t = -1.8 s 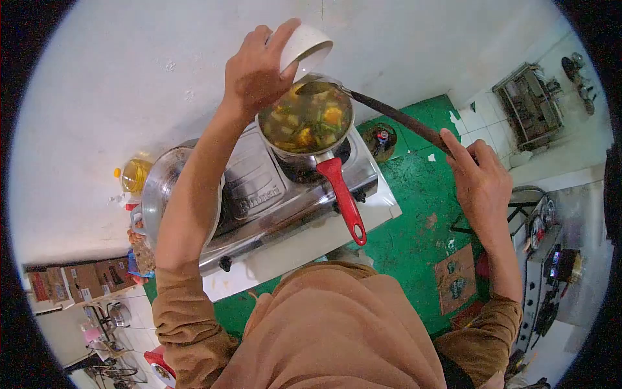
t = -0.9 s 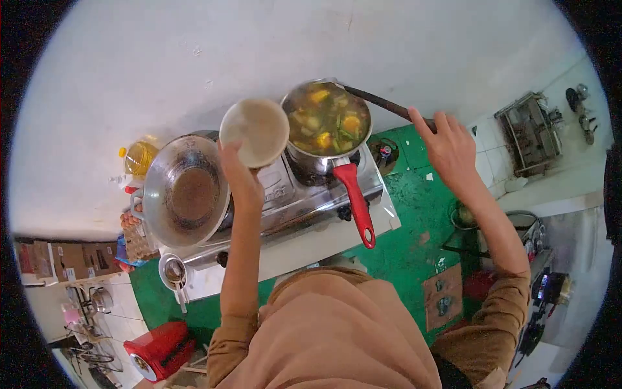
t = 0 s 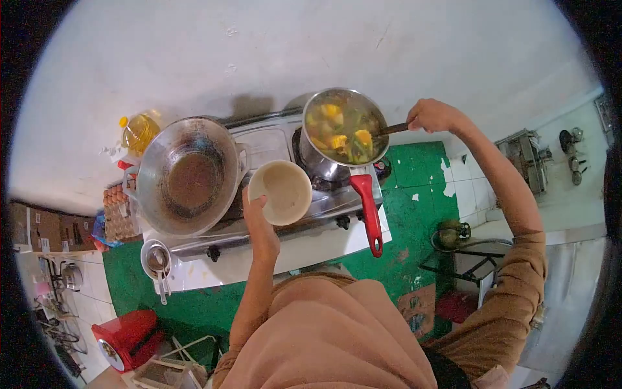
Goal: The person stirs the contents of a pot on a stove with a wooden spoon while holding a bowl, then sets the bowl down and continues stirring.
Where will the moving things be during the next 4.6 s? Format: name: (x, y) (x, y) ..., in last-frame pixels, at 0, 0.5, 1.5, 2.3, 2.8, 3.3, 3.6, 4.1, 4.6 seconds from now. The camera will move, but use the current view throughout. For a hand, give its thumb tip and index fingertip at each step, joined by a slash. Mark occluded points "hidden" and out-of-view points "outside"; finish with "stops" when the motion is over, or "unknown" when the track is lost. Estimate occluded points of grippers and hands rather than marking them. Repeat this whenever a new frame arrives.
cream bowl: (280, 193) (286, 190) (286, 180) (284, 185) (282, 188) (286, 184) (287, 184) (286, 183) (278, 178)
metal spatula with dark wooden handle: (387, 130) (391, 130) (402, 148) (385, 114) (395, 131) (394, 129) (399, 129) (401, 134) (407, 154)
left hand: (262, 198)/(259, 181) (267, 196)/(265, 180) (267, 186)/(266, 172) (264, 190)/(263, 176) (263, 194)/(259, 180) (267, 190)/(263, 177) (267, 189)/(266, 177) (266, 188)/(264, 176) (258, 183)/(257, 174)
right hand: (414, 130)/(414, 125) (435, 133)/(433, 131) (464, 198)/(450, 169) (418, 126)/(408, 110) (420, 127)/(417, 122) (434, 131)/(435, 130) (441, 134)/(439, 127) (449, 172)/(439, 147) (468, 209)/(455, 183)

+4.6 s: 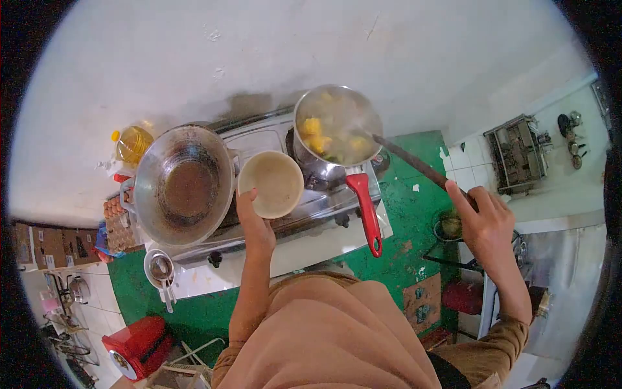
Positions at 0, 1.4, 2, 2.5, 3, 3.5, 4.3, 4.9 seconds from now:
metal spatula with dark wooden handle: (402, 154) (374, 138) (389, 114) (371, 116) (360, 116) (366, 117) (403, 107) (372, 108)
left hand: (252, 191)/(250, 181) (258, 196)/(257, 181) (257, 194)/(254, 178) (256, 194)/(254, 180) (261, 196)/(259, 182) (256, 203)/(255, 186) (258, 194)/(255, 178) (254, 199)/(253, 184)
right hand: (467, 208)/(453, 182) (416, 145)/(403, 135) (460, 128)/(443, 112) (442, 140)/(424, 123) (421, 123)/(405, 112) (407, 116)/(397, 107) (482, 141)/(465, 121) (418, 117)/(404, 103)

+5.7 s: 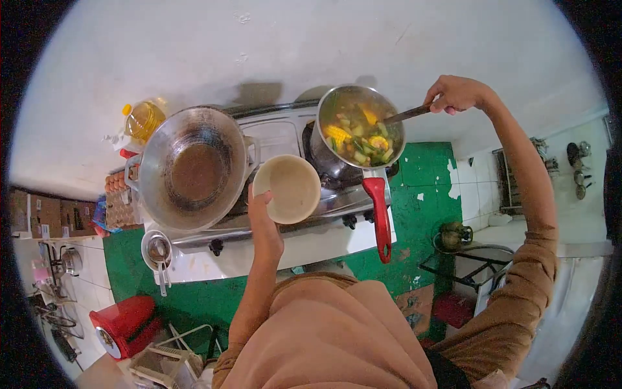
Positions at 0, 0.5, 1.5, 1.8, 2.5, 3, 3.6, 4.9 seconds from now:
cream bowl: (287, 189) (294, 182) (295, 186) (292, 190) (292, 185) (299, 181) stops
metal spatula with dark wooden handle: (399, 117) (415, 104) (405, 114) (379, 111) (414, 129) (419, 136) (419, 141) (409, 158)
left hand: (264, 196)/(263, 183) (273, 186)/(273, 172) (276, 189)/(272, 173) (272, 195)/(269, 179) (272, 191)/(271, 176) (279, 186)/(277, 170) stops
right hand: (436, 112)/(432, 110) (464, 117)/(456, 104) (442, 138)/(430, 119) (391, 122)/(397, 123) (441, 124)/(445, 127) (461, 138)/(458, 137) (460, 176)/(456, 155) (464, 196)/(452, 177)

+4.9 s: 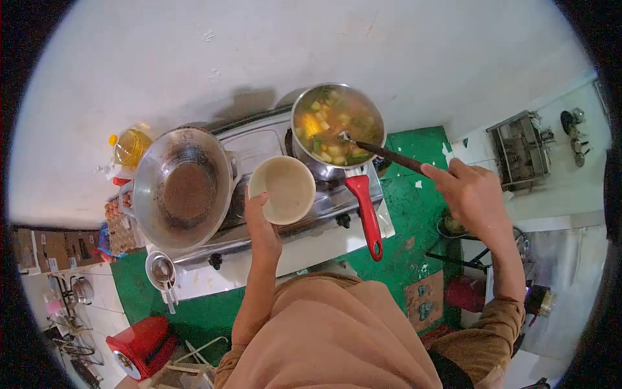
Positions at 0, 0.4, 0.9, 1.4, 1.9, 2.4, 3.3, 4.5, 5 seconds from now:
cream bowl: (282, 190) (278, 191) (280, 194) (279, 191) (278, 194) (282, 195) (275, 190) (271, 202) (273, 205)
metal spatula with dark wooden handle: (384, 154) (370, 131) (379, 126) (395, 118) (383, 101) (384, 110) (400, 139) (404, 113) (378, 107)
left hand: (262, 196)/(261, 181) (260, 199)/(258, 184) (261, 202)/(258, 186) (260, 199)/(258, 184) (259, 201)/(257, 186) (262, 203)/(258, 187) (254, 195)/(256, 186) (251, 211)/(249, 194) (254, 215)/(246, 199)
right hand: (448, 186)/(433, 167) (408, 131)/(401, 123) (420, 120)/(428, 118) (456, 134)/(459, 120) (428, 113)/(424, 99) (420, 105)/(427, 105) (452, 170)/(454, 152) (458, 142)/(455, 124) (422, 121)/(417, 106)

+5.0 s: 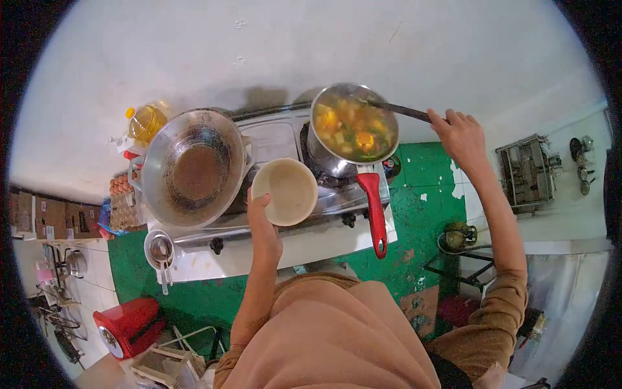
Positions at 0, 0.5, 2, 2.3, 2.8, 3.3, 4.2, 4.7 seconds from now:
metal spatula with dark wooden handle: (396, 109) (388, 110) (406, 140) (409, 133) (412, 126) (412, 114) (419, 115) (390, 110)
right hand: (436, 126)/(433, 112) (413, 102)/(425, 103) (435, 163)/(434, 152) (443, 152)/(437, 141) (464, 159)/(458, 144) (459, 151)/(459, 135) (471, 156)/(472, 139) (433, 125)/(428, 113)

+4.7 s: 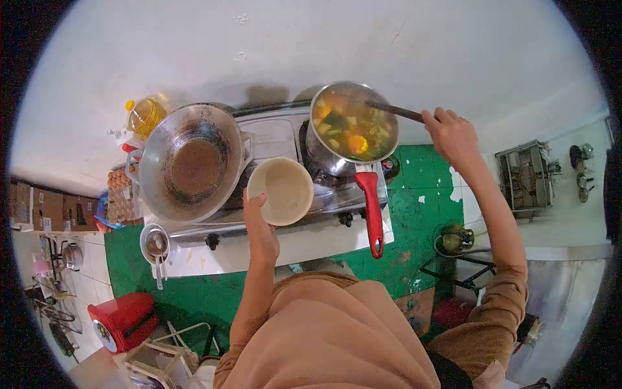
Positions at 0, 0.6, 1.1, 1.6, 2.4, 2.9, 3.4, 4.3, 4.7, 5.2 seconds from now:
cream bowl: (280, 192) (278, 192) (281, 186) (287, 182) (288, 180) (287, 184) (282, 188) (284, 187) (287, 185) (286, 182)
metal spatula with dark wooden handle: (391, 109) (392, 117) (405, 119) (409, 137) (435, 162) (413, 158) (396, 137) (398, 129) (411, 129) (420, 145)
left hand: (262, 198)/(259, 183) (259, 199)/(253, 186) (262, 192)/(259, 179) (268, 187)/(266, 173) (266, 183)/(269, 175) (266, 186)/(268, 179) (262, 192)/(263, 183) (265, 194)/(262, 180) (268, 191)/(267, 177) (267, 186)/(266, 173)
right hand: (434, 126)/(429, 113) (418, 113)/(421, 113) (448, 123)/(447, 123) (451, 170)/(453, 155) (486, 215)/(490, 195) (466, 196)/(461, 179) (434, 150)/(428, 141) (435, 131)/(440, 140) (453, 145)/(454, 146) (471, 188)/(471, 168)

